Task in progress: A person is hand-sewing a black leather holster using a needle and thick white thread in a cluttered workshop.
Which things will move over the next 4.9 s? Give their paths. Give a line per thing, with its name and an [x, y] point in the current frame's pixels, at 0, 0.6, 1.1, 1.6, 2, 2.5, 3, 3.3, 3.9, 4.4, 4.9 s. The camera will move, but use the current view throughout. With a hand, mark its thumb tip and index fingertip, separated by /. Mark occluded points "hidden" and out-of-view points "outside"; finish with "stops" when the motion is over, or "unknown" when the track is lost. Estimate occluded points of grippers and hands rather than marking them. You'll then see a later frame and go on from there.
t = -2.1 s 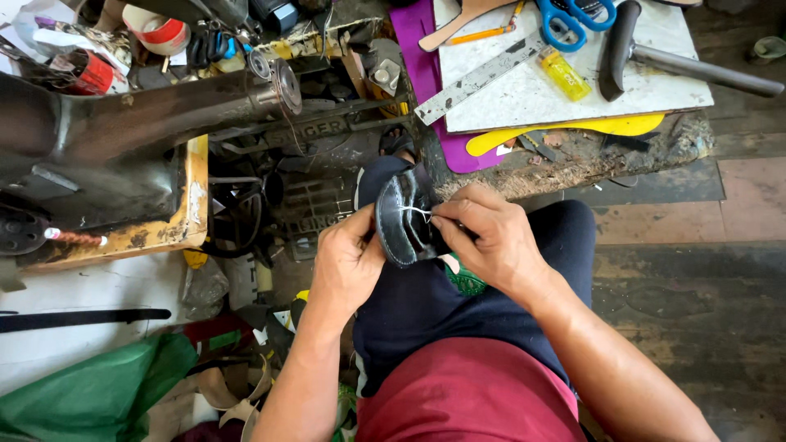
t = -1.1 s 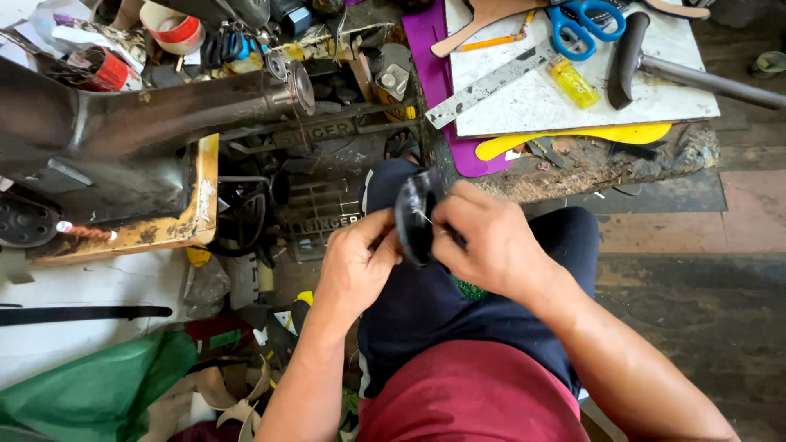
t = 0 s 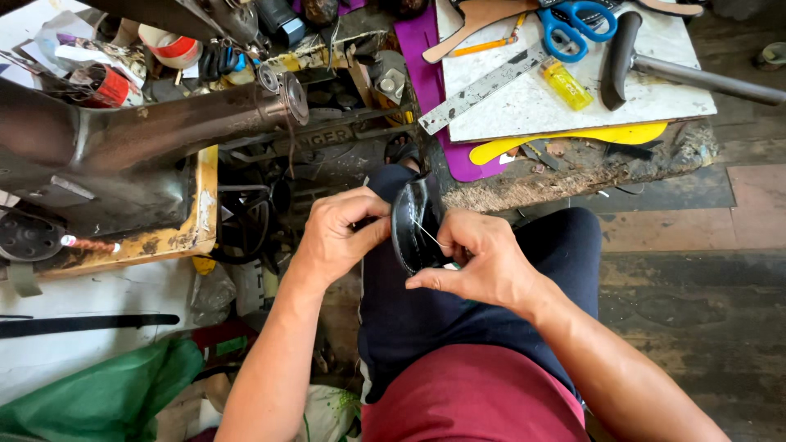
black leather holster: [416, 225] [419, 223] [415, 227] [389, 219] [391, 217] [404, 209] [413, 215] [421, 213] [417, 223] [417, 222] [402, 218]
thick white thread: [427, 235] [431, 230] [395, 212] [395, 212] [395, 212] [386, 211] [377, 210] [372, 209] [404, 221] [398, 218] [448, 195]
stitching awl with dark handle: hidden [465, 247] [451, 232] [436, 216] [433, 217] [435, 208] [437, 200] [446, 197] [441, 202] [437, 208] [456, 233]
left hand: [402, 222]/[395, 219] [400, 226]/[366, 240] [424, 288]/[384, 224] [386, 249]/[379, 217] [392, 253]/[384, 217] [406, 246]/[391, 205] [390, 249]/[383, 200] [352, 221]/[357, 220] [395, 238]/[403, 218] [401, 244]/[403, 238] [409, 249]/[383, 219]
right hand: [409, 282]/[447, 253] [427, 283]/[460, 250] [545, 227]/[537, 182] [417, 228]/[404, 214] [417, 226]/[404, 219] [416, 222]/[418, 217] [421, 214]/[420, 205] [433, 209]/[428, 207] [437, 219]/[435, 225] [423, 225]/[427, 224] [505, 174]/[510, 193]

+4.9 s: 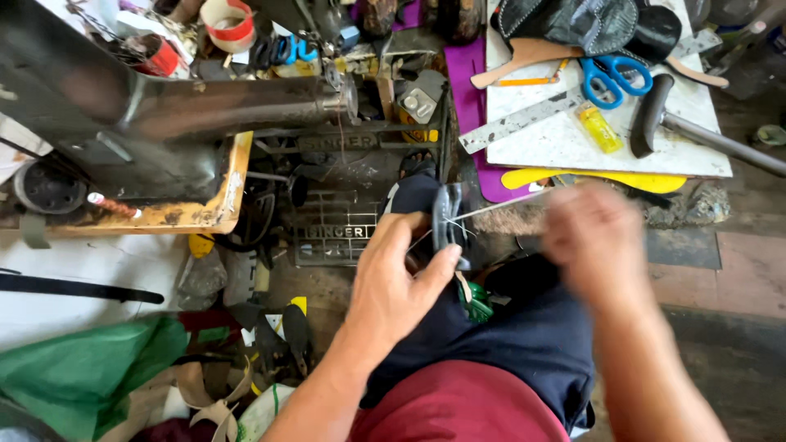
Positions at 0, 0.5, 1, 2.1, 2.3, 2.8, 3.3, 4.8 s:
black leather holster: [451, 221] [450, 229] [447, 224] [425, 223] [438, 219] [457, 221] [452, 222] [460, 225]
thick white thread: [485, 209] [452, 229] [456, 229] [436, 239] [487, 242] [544, 240] [458, 227] [486, 236]
stitching awl with dark handle: [491, 245] [503, 272] [492, 254] hidden hidden hidden [514, 249] hidden
left hand: [456, 250]/[430, 220] [350, 249]/[354, 252] [458, 265]/[424, 210] [415, 241]/[400, 204] [430, 239]/[415, 202] [328, 238]/[345, 229] [436, 238]/[443, 220] [366, 226]/[375, 251]
right hand: [543, 197]/[546, 215] [487, 264]/[495, 267] [470, 252]/[471, 241] [474, 258]/[467, 260] [579, 265]/[569, 277] [745, 301]/[752, 312] [496, 234]/[491, 228] [521, 259]/[513, 265]

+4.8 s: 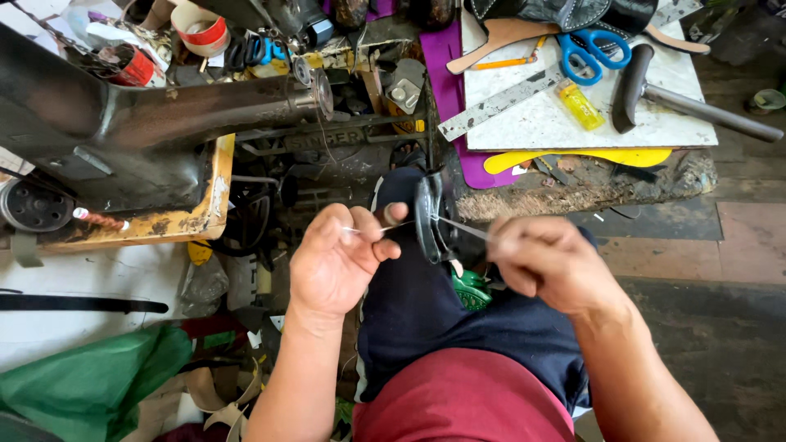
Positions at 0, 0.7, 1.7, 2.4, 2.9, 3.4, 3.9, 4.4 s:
black leather holster: [435, 216] [428, 216] [427, 217] [408, 211] [409, 209] [422, 204] [420, 194] [448, 196]
thick white thread: [459, 226] [439, 225] [421, 214] [421, 214] [421, 214] [412, 208] [403, 202] [394, 196]
stitching awl with dark handle: hidden hidden [587, 207] [454, 222] [451, 219] [447, 218] [444, 193] [471, 186]
left hand: [340, 225]/[351, 248] [405, 214]/[404, 213] [379, 263]/[371, 235] [400, 246]/[401, 220] [404, 245]/[404, 217] [415, 240]/[411, 214] [414, 222]/[414, 205] [374, 208]/[377, 206]
right hand: [499, 246]/[491, 252] [427, 267]/[455, 228] [557, 211]/[555, 166] [433, 236]/[423, 224] [433, 227]/[422, 217] [429, 219]/[429, 216] [438, 200]/[429, 193] [458, 204]/[452, 199]

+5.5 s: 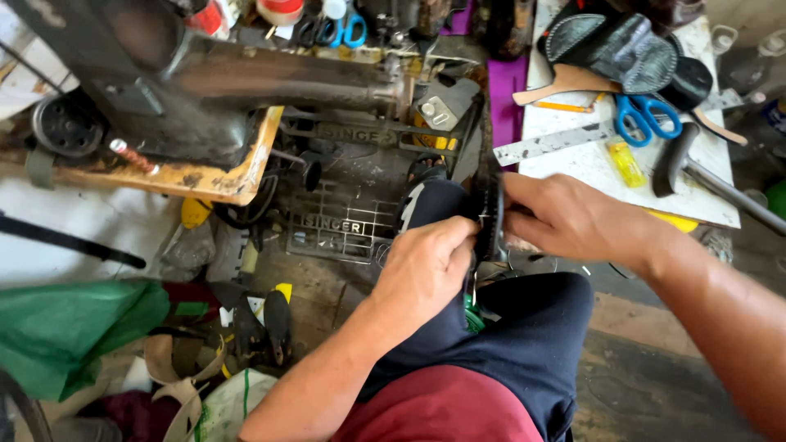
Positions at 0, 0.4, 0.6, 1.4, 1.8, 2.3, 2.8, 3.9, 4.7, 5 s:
black leather holster: [490, 219] [488, 217] [492, 219] [483, 218] [482, 219] [480, 217] [478, 215] [460, 221] [474, 224] [474, 222]
thick white thread: hidden hidden hidden [536, 208] [488, 226] [489, 228] [508, 251] [454, 237] [567, 266] [480, 228]
stitching awl with dark handle: [516, 210] hidden hidden hidden [558, 267] [534, 266] [569, 302] [494, 259] hidden hidden
left hand: [471, 240]/[475, 238] [469, 234]/[483, 237] [471, 233]/[483, 234] [476, 250]/[463, 236] [406, 242]/[402, 239] [496, 255]/[469, 211] [494, 243]/[471, 210] [450, 239]/[440, 213] [355, 230]/[362, 228] [413, 232]/[421, 209]
right hand: [508, 219]/[516, 215] [506, 226]/[506, 224] [504, 227]/[515, 230] [635, 202]/[635, 227] [535, 267]/[535, 266] [508, 270]/[513, 252] [530, 296]/[534, 305] [480, 263]/[470, 255] [696, 339]/[684, 345] [614, 275]/[611, 271]

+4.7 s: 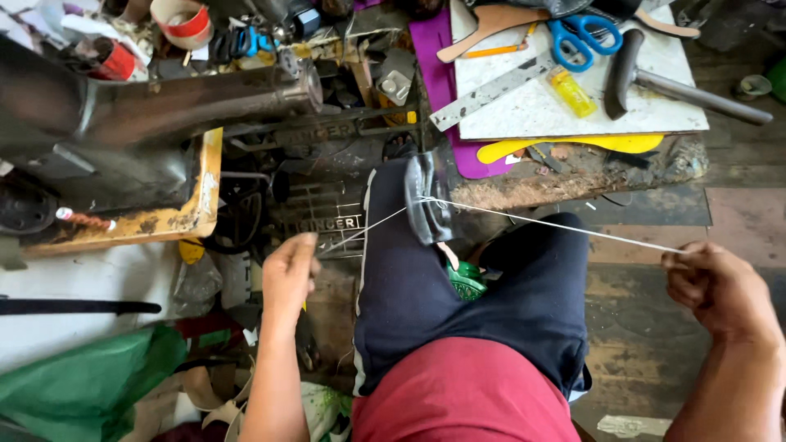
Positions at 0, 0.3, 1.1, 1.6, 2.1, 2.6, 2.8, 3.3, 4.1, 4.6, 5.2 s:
black leather holster: [427, 199] [416, 199] [428, 196] [420, 200] [426, 199] [420, 200] [419, 200] [409, 198] [407, 185] [411, 185] [424, 193]
thick white thread: [528, 219] [424, 204] [445, 194] [433, 204] [439, 206] [441, 197] [428, 199] [428, 199] hidden hidden [307, 194]
stitching awl with dark handle: hidden hidden hidden hidden hidden hidden [562, 181] [460, 211] hidden hidden [464, 184]
left hand: [310, 236]/[321, 231] [356, 225]/[360, 200] [353, 226]/[364, 230] [401, 208]/[397, 193] [408, 204]/[385, 215] [381, 210]/[370, 225] [341, 242]/[329, 226] [407, 244]/[396, 213] [407, 229]/[401, 201] [409, 229]/[400, 193] [295, 188]/[301, 188]
right hand: [686, 258]/[674, 267] [578, 215]/[575, 212] [493, 197]/[488, 208] [426, 247]/[449, 208] [419, 247]/[461, 229] [463, 238]/[476, 195] [543, 187]/[526, 142] [439, 222]/[426, 204] [419, 208]/[432, 209] [422, 203]/[426, 201] [447, 198]/[448, 195]

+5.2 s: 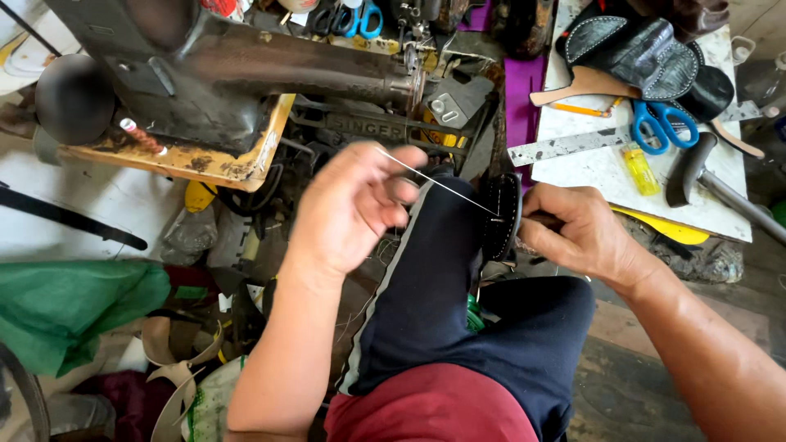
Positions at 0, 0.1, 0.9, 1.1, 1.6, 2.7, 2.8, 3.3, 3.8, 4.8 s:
black leather holster: [501, 217] [497, 218] [498, 222] [499, 223] [506, 216] [513, 215] [508, 218] [497, 220] [471, 216] [503, 215]
thick white thread: [442, 185] [446, 200] [487, 228] [498, 225] [520, 218] [518, 233] [526, 242] [502, 227] [480, 224] [497, 227]
stitching awl with dark handle: [543, 221] [539, 221] [527, 222] [526, 228] hidden [545, 268] [562, 304] [530, 249] [532, 244] [537, 234]
left hand: [399, 175]/[405, 176] [389, 170]/[394, 177] [474, 245]/[478, 236] [476, 243]/[479, 239] [509, 246]/[486, 215] [514, 263]/[488, 215] [503, 259]/[481, 217] [402, 247]/[404, 244] [442, 264]/[423, 219] [489, 255]/[478, 219]
right hand: [521, 229]/[522, 226] [520, 227]/[519, 224] [519, 232]/[522, 232] [510, 238]/[520, 234] [578, 216]/[575, 233] [519, 262]/[516, 263] [531, 296]/[526, 302] [523, 244]/[520, 235] [487, 237]/[493, 234] [518, 234]/[512, 226]

